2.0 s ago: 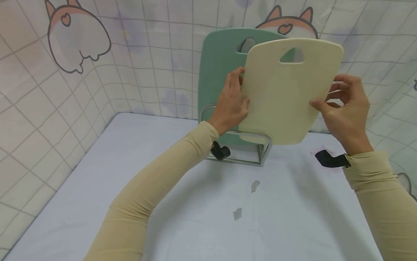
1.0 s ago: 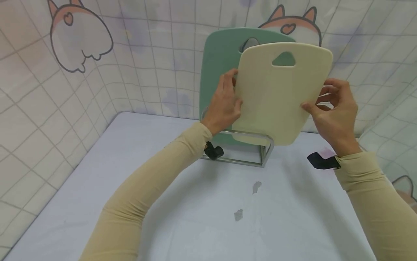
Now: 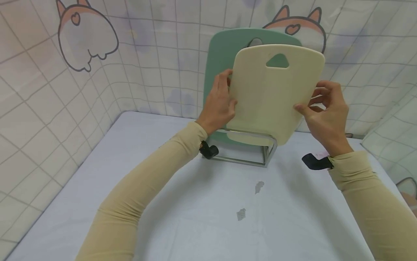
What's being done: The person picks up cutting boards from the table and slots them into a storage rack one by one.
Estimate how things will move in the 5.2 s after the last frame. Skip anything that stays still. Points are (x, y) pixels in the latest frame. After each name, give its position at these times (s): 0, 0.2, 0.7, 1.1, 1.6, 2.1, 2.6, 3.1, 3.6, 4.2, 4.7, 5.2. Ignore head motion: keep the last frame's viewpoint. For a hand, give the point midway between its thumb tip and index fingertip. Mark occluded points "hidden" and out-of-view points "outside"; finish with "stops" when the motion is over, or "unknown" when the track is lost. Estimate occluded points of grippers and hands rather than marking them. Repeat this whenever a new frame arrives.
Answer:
cream cutting board: (272, 97) (271, 97) (267, 99) (264, 101) (260, 102) (257, 103) (253, 104) (251, 107) (250, 109) (249, 112) stops
left hand: (232, 88) (231, 88) (227, 90) (225, 90) (223, 91) (219, 92) (216, 93) (214, 95) (213, 97) (213, 99) (212, 101) (212, 103)
right hand: (299, 96) (297, 97) (293, 99) (290, 100) (288, 101) (284, 102) (281, 103) (278, 105) (277, 108) (276, 110) (274, 112) (273, 113)

